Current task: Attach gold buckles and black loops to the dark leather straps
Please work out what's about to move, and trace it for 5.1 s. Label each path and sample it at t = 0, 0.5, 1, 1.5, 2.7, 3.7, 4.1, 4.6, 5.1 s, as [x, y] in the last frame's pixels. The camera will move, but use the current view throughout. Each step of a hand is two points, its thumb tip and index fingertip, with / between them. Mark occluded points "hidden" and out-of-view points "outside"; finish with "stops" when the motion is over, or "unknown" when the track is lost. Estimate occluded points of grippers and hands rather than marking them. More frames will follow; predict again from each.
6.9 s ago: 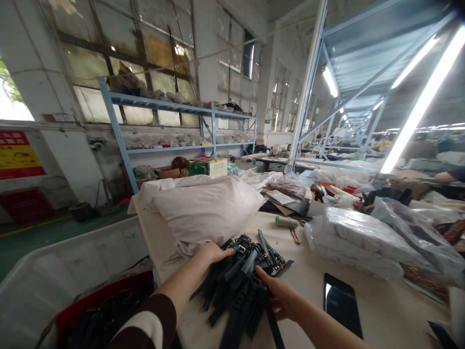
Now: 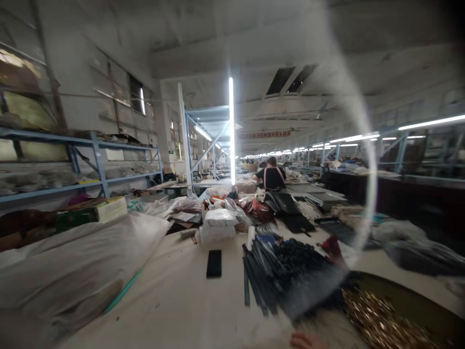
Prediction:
dark leather strap: [246, 285] [246, 285] [247, 279] [290, 338] outside outside outside outside outside

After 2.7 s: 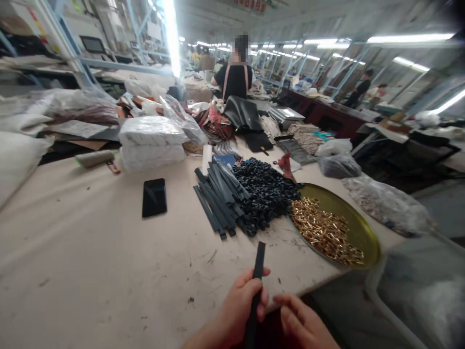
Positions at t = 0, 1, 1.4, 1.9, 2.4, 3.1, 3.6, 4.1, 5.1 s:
dark leather strap: [255, 294] [283, 301] [274, 312] [270, 304] [252, 291] [273, 275] [267, 267] [262, 260] [278, 251]
small black loop: hidden hidden hidden hidden [274, 232] [292, 265] hidden hidden hidden
left hand: [262, 284]/[268, 274] [296, 291]/[303, 300] [292, 295]/[293, 300] [289, 279]/[287, 279] [267, 271]/[265, 269] [293, 280]/[294, 284] unknown
right hand: [289, 294]/[275, 288] [306, 269]/[295, 269] [292, 262]/[282, 259] [289, 255]/[280, 251] [273, 235]/[273, 235] [300, 260]/[282, 255] [306, 200]/[291, 199] [298, 254]/[291, 253] [320, 254]/[313, 255]

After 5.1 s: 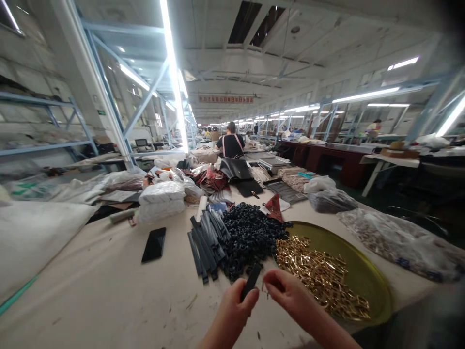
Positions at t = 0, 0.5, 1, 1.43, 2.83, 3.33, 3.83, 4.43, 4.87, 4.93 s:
dark leather strap: [246, 291] [232, 296] [219, 302] [209, 343] hidden hidden [246, 315] [252, 338] [246, 318] [242, 317]
gold buckle: [264, 287] [256, 298] [249, 307] [249, 309] hidden hidden [249, 308] [250, 334] [242, 318] [238, 317]

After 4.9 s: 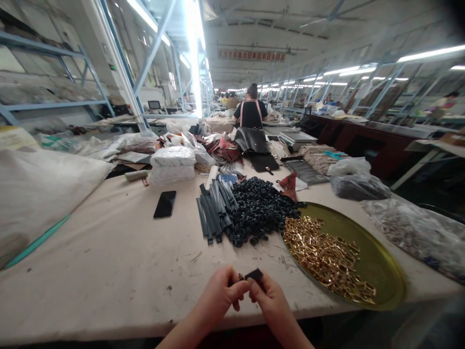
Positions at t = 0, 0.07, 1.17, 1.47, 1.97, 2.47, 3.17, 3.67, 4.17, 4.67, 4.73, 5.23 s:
dark leather strap: [246, 278] [242, 276] [234, 279] [237, 283] [235, 287] [233, 291] [232, 296] [238, 301] [237, 314] stops
gold buckle: [241, 277] [237, 275] [245, 272] [245, 278] [241, 285] [240, 285] [246, 292] [256, 287] [250, 303] stops
left hand: [249, 283]/[240, 285] [246, 279]/[240, 278] [239, 279]/[238, 286] [243, 282]/[240, 290] [242, 292]/[246, 280] [239, 289]/[236, 278] [240, 298]/[237, 297] [237, 314]/[250, 308] [241, 321]/[249, 306] [241, 316]/[242, 327] [239, 315]/[236, 341] [239, 326]/[238, 345]
right hand: [249, 278]/[248, 288] [251, 268]/[247, 281] [247, 270]/[249, 273] [247, 275]/[247, 274] [247, 276]/[246, 268] [247, 283]/[242, 278] [243, 296]/[239, 298] [243, 290]/[246, 287] [240, 305]/[241, 309] [242, 308]/[242, 313] [244, 304]/[244, 309] [245, 304]/[242, 313]

